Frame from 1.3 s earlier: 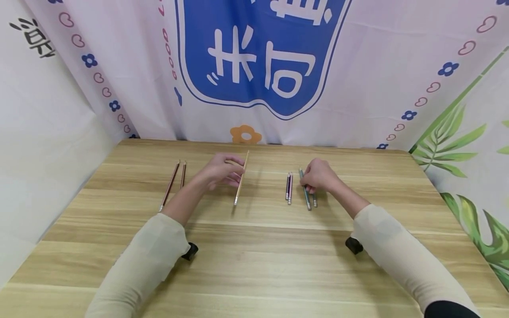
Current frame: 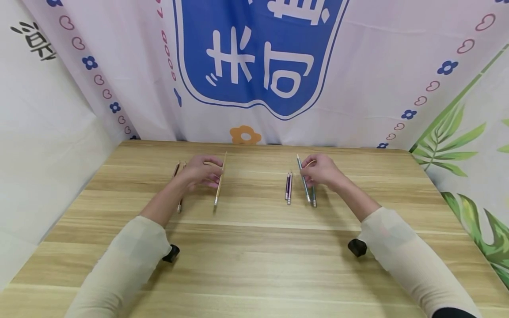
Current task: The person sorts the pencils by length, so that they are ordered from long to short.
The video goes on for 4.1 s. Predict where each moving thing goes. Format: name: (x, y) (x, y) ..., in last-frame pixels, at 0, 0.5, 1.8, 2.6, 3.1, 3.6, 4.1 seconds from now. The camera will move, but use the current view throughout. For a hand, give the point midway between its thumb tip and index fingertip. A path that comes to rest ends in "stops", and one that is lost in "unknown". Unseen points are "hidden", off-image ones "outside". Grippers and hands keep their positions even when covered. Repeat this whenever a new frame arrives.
yellow pencil: (220, 179) (214, 180) (194, 184) (189, 186) stops
medium teal pencil: (303, 178) (298, 178) (279, 182) (267, 184) (265, 183) stops
left hand: (216, 169) (209, 170) (190, 174) stops
right hand: (294, 171) (288, 172) (270, 175) (258, 176) (256, 176) stops

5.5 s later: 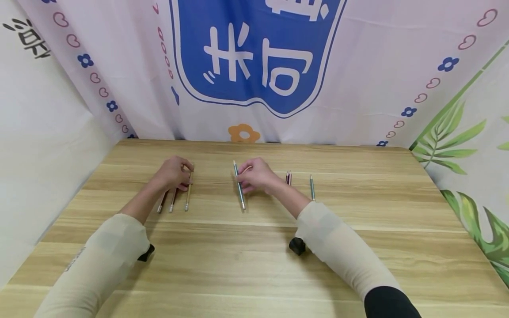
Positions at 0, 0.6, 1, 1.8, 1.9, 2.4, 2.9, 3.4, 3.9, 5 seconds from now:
medium teal pencil: (239, 185) (232, 187) (226, 188) (214, 190) (214, 190) (210, 188) (206, 186) stops
right hand: (230, 178) (222, 180) (217, 182) (206, 183) (206, 183) (201, 180) (197, 178) stops

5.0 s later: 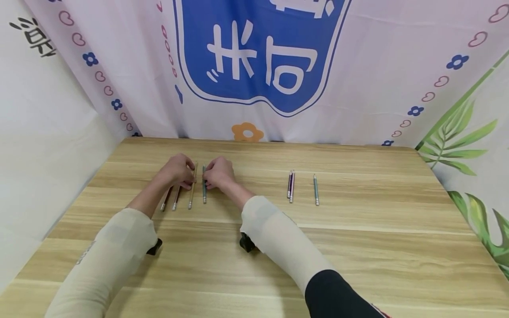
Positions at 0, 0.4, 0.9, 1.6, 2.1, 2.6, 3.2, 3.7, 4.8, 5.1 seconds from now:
left hand: (189, 175) (189, 175) (189, 174) (199, 165) (214, 166) (230, 169) (249, 171) (261, 174) (286, 180) (286, 180)
right hand: (198, 175) (198, 176) (201, 176) (217, 176) (232, 173) (247, 172) (264, 173) (278, 173) (296, 172) (299, 173)

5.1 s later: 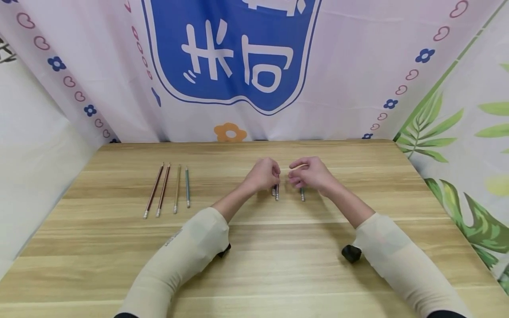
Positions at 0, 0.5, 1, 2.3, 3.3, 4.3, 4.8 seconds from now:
short red pencil: (278, 188) (277, 188) (278, 185) (258, 179) (225, 176) (199, 182) (196, 184)
left hand: (271, 179) (272, 181) (272, 178) (260, 172) (227, 170) (201, 174) (198, 176)
right hand: (284, 171) (284, 169) (287, 170) (294, 171) (295, 174) (291, 180) (292, 179)

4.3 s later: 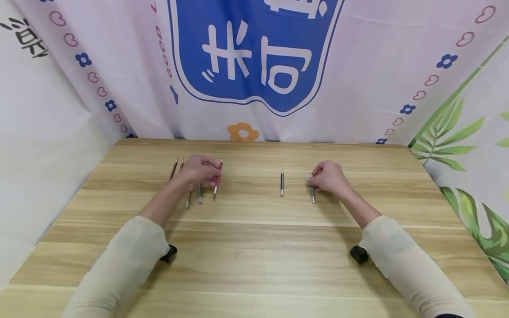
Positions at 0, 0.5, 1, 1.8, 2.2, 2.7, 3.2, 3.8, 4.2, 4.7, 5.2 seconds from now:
short red pencil: (218, 178) (214, 179) (215, 180) (213, 182) stops
short light blue pencil: (312, 188) (314, 187) (314, 187) (314, 187) (314, 187) (313, 187) (306, 184) (294, 184) (285, 183) (278, 181) (271, 180)
left hand: (214, 171) (211, 173) (210, 174) stops
right hand: (302, 181) (303, 180) (303, 180) (303, 180) (303, 179) (301, 178) (296, 175) (284, 173) (274, 172) (268, 171) (262, 170)

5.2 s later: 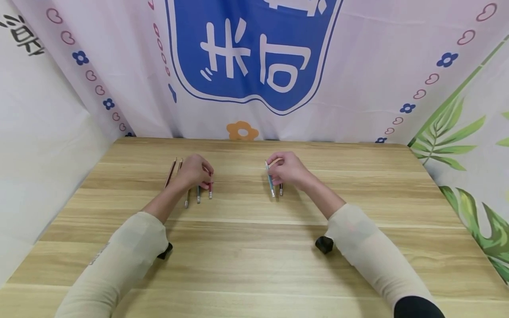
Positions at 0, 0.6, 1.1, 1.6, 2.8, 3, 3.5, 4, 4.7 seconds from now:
short light blue pencil: (270, 179) (263, 178) (255, 179) (248, 178) (232, 181) (230, 180) (226, 180) (224, 179) (219, 180)
right hand: (261, 170) (253, 168) (246, 168) (238, 169) (223, 172) (222, 171) (218, 170) (216, 171) (212, 171)

